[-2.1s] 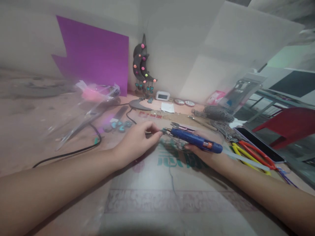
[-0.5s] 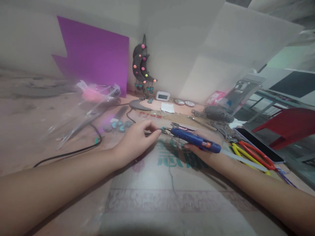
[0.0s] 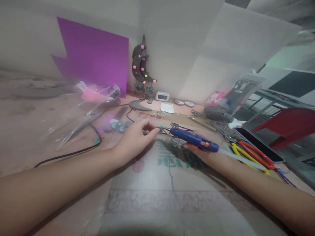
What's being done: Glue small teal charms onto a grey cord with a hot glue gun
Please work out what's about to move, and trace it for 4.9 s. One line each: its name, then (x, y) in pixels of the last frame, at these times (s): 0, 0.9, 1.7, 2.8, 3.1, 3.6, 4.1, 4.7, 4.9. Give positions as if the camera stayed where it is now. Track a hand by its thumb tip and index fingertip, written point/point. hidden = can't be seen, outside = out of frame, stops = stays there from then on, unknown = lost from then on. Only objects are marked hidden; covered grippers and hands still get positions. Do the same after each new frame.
blue hot glue gun: (193, 139) hidden (180, 102) stops
grey cord: (172, 148) (173, 147) (171, 148) (170, 152) stops

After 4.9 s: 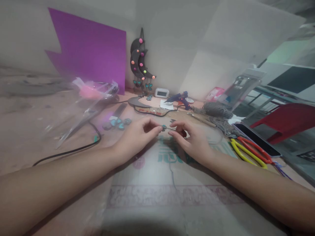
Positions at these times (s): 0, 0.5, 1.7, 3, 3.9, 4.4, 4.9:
right hand: (171, 131)/(170, 128) (170, 132)/(168, 136) (170, 133)/(169, 125) (167, 135)/(170, 127) (169, 131)/(169, 134) (168, 133)/(168, 129) (170, 130)/(168, 134)

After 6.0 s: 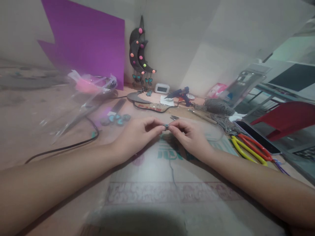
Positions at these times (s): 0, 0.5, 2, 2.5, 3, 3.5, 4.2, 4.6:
right hand: (169, 127)/(167, 131) (169, 128)/(170, 123) (168, 129)/(166, 132) (167, 130)/(166, 132) (168, 129)/(166, 131) (171, 127)/(170, 120) (170, 127)/(169, 130) (170, 126)/(168, 129)

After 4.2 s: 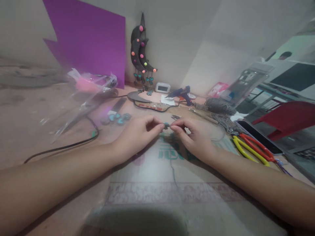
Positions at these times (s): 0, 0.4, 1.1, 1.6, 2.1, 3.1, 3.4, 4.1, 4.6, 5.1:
left hand: (164, 125)/(163, 130) (165, 126)/(163, 132) (169, 133)/(165, 130) (163, 129)/(166, 131) (169, 132)/(165, 131) (164, 126)/(161, 131) (164, 126)/(161, 131) (168, 130)/(166, 127) (164, 127)/(165, 130) (165, 126)/(164, 131)

